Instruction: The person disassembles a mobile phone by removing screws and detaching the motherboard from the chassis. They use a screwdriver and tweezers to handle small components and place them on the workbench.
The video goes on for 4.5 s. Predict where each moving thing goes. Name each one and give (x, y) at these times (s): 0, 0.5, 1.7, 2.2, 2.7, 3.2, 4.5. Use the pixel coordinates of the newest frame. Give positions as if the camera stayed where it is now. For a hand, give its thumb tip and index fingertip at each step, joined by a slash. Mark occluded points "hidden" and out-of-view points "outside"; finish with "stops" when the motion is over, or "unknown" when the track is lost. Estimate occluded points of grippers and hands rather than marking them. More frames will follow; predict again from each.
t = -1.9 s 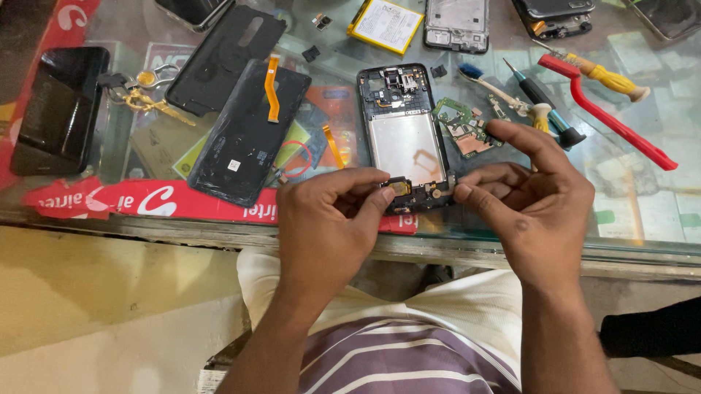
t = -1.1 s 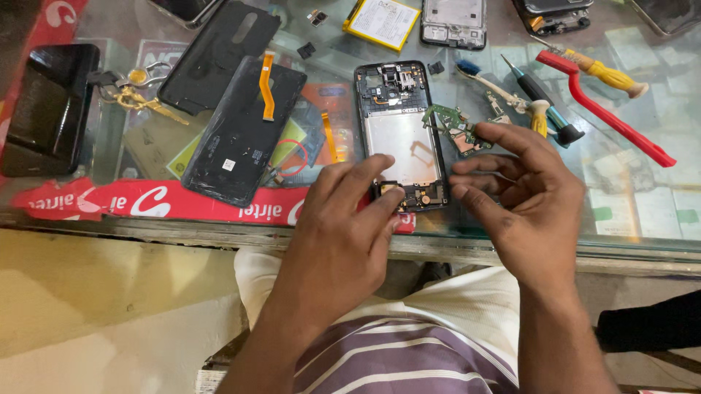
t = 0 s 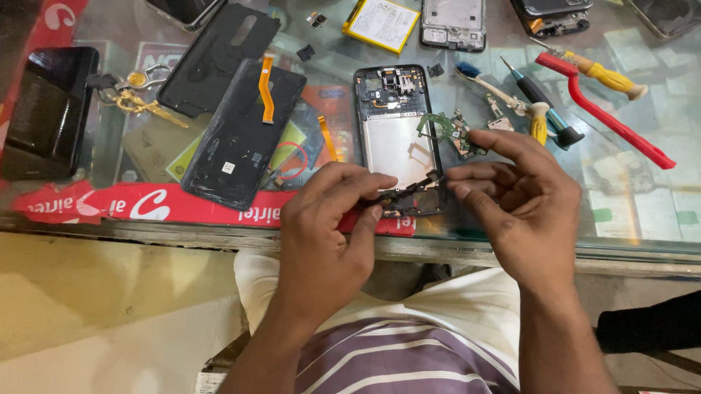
green motherboard: (451, 132) (454, 131) (467, 128) (464, 126) (451, 130) (448, 129) (421, 132)
black speaker and charging port module: (411, 190) (418, 194) (430, 197) (420, 200) (420, 199) (422, 194) (411, 195)
left hand: (373, 207)/(388, 181) (380, 206)/(399, 188) (406, 223)/(409, 195) (397, 219)/(393, 196) (411, 209)/(410, 194) (400, 204)/(412, 182) (368, 208)/(383, 192)
right hand: (461, 187)/(474, 137) (467, 184)/(481, 136) (466, 187)/(494, 130) (464, 185)/(489, 126) (452, 194)/(470, 133) (456, 191)/(470, 133) (439, 201)/(447, 138)

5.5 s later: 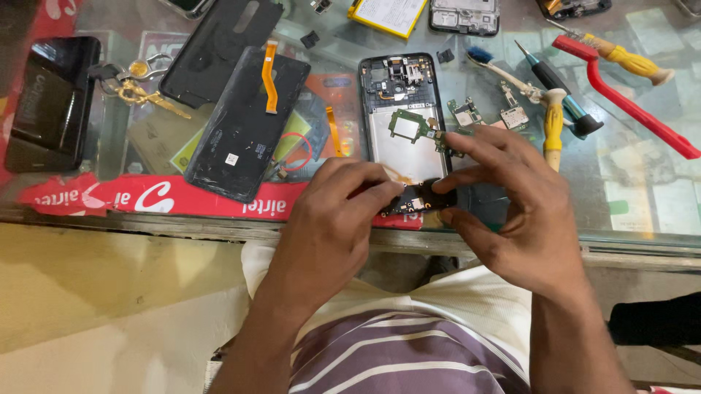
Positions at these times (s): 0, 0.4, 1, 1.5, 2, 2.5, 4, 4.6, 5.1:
black phone chassis with silver battery bay: (406, 132) (406, 132) (406, 132) (406, 132) (406, 132) (409, 125) (429, 121) (425, 120) (421, 121)
green motherboard: (423, 130) (429, 122) (427, 125) (423, 128) (420, 124) (419, 124) (481, 108) (484, 104) (474, 111)
black speaker and charging port module: (421, 198) (420, 196) (421, 196) (416, 196) (410, 192) (424, 192) (447, 177) (445, 177) (439, 178)
left hand: (371, 206)/(397, 182) (389, 217)/(400, 193) (388, 209)/(394, 192) (382, 206)/(392, 194) (390, 215)/(390, 191) (395, 214)/(395, 188) (398, 192)/(416, 170) (395, 194)/(418, 175) (394, 200)/(411, 177)
right hand: (450, 216)/(452, 134) (447, 217)/(456, 132) (446, 205)/(452, 133) (443, 199)/(449, 131) (441, 196)/(448, 126) (448, 209)/(451, 130) (472, 188)/(517, 123) (475, 184)/(523, 120) (473, 186)/(511, 122)

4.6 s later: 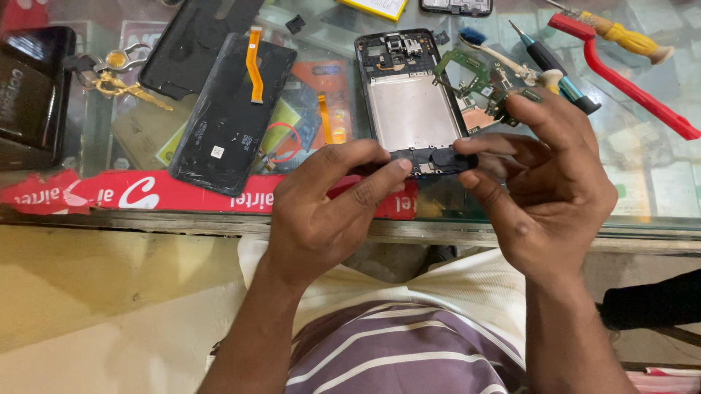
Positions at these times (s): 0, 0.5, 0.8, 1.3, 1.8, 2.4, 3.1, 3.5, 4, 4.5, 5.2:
black phone chassis with silver battery bay: (413, 104) (408, 106) (406, 108) (404, 107) (406, 102) (404, 102) (383, 114) (364, 101) stops
green motherboard: (473, 85) (463, 92) (459, 98) (458, 90) (457, 84) (455, 86) (473, 76) (452, 99) stops
black speaker and charging port module: (434, 162) (428, 164) (425, 167) (417, 169) (418, 167) (418, 168) (418, 171) (401, 155) (395, 155) (396, 150) (397, 159)
narrow orange flex cable: (325, 118) (325, 118) (325, 118) (325, 118) (325, 118) (325, 118) (325, 118) (325, 118) (325, 118) (331, 100) (323, 111)
left hand: (383, 181)/(405, 161) (382, 188)/(398, 163) (384, 187)/(391, 167) (377, 184)/(378, 166) (377, 185)/(377, 171) (379, 189)/(389, 168) (377, 174)/(367, 135) (382, 193)/(384, 165) (381, 184)/(378, 159) (370, 167)/(382, 144) (375, 165)/(382, 150)
right hand: (466, 169)/(513, 100) (463, 172)/(501, 103) (458, 174)/(496, 110) (444, 184)/(492, 105) (445, 184)/(491, 89) (456, 172)/(489, 92) (460, 160)/(501, 79) (466, 155)/(487, 106) (473, 147)/(477, 111) (440, 165)/(434, 142) (438, 165)/(429, 133)

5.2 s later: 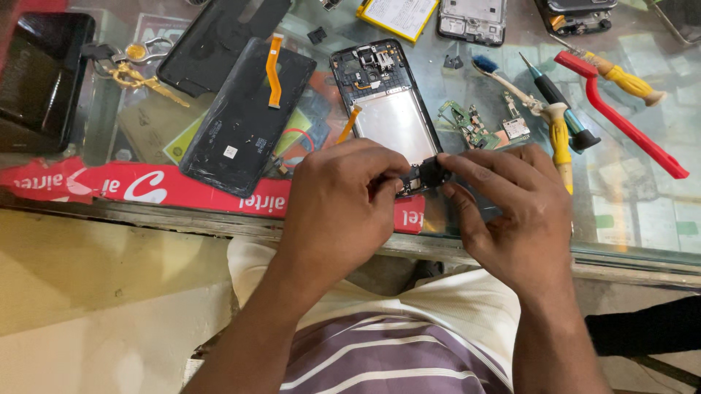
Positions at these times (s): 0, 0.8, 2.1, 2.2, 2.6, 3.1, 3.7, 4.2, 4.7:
black phone chassis with silver battery bay: (388, 118) (388, 118) (388, 118) (388, 118) (388, 118) (394, 124) (399, 118) (408, 107) (429, 108)
black speaker and charging port module: (416, 177) (412, 181) (418, 177) (418, 178) (420, 180) (421, 182) (427, 199) stops
narrow orange flex cable: (348, 126) (346, 128) (351, 133) (350, 133) (350, 142) stops
left hand: (395, 181)/(404, 169) (391, 189)/(403, 179) (399, 206)/(402, 189) (398, 204)/(399, 186) (401, 207)/(399, 185) (398, 207)/(406, 188) (403, 226)/(396, 191) (411, 217)/(410, 180) (409, 219)/(413, 195)
right hand: (452, 187)/(448, 156) (448, 198)/(434, 165) (450, 191)/(443, 172) (449, 192)/(443, 169) (455, 195)/(450, 169) (462, 196)/(452, 168) (464, 187)/(471, 135) (462, 208)/(474, 156) (461, 206)/(471, 156)

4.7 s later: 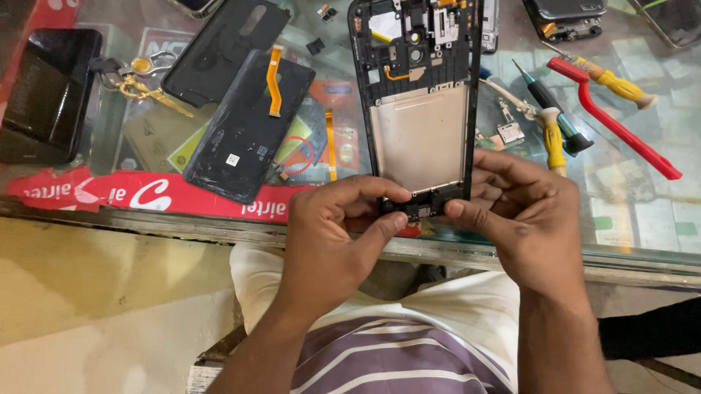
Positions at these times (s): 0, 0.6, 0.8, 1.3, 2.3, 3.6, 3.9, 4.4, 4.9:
black phone chassis with silver battery bay: (418, 109) (424, 109) (430, 110) (432, 109) (485, 132) (441, 85) (421, 90) (417, 89) (408, 96)
black speaker and charging port module: (422, 204) (421, 205) (422, 206) (423, 205) (426, 202) (420, 185) stops
left hand: (402, 218)/(405, 195) (397, 215)/(401, 198) (397, 214)/(400, 200) (396, 215)/(399, 200) (397, 209)/(383, 177) (391, 195)/(369, 141) (391, 194)/(388, 149) (397, 198)/(394, 151) (384, 200)/(388, 169)
right hand: (454, 205)/(462, 156) (454, 207)/(460, 171) (455, 206)/(462, 174) (451, 205)/(461, 171) (454, 204)/(468, 178) (450, 189)/(465, 147) (446, 191)/(482, 134) (456, 192)/(466, 177) (462, 192)/(456, 171)

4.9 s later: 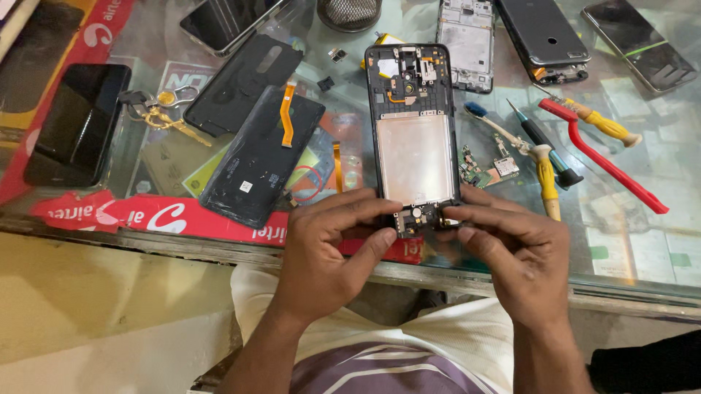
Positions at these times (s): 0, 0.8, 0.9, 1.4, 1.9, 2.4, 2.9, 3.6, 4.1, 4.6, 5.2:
black phone chassis with silver battery bay: (413, 140) (440, 143) (437, 144) (449, 155) (455, 309) (443, 304) (428, 306) (422, 312) (430, 308) (470, 299) (447, 129)
black speaker and charging port module: (425, 219) (421, 230) (418, 231) (416, 232) hidden hidden hidden hidden hidden hidden (419, 216)
left hand: (390, 237)/(394, 209) (396, 229)/(385, 218) (393, 228)/(372, 215) (393, 231)/(374, 194) (423, 267)/(425, 244) (424, 248)/(422, 237) (414, 251)/(410, 235) (421, 251)/(407, 236) (393, 222)/(361, 232) (386, 220)/(390, 214) (392, 209)/(383, 189)
right hand: (464, 229)/(458, 209) (457, 228)/(484, 185) (453, 229)/(469, 182) (445, 237)/(448, 215) (465, 233)/(474, 235) (492, 246)/(481, 230) (458, 238)/(469, 215) (459, 237)/(466, 233) (466, 232)/(480, 240) (452, 241)/(471, 227) (445, 221)/(464, 185)

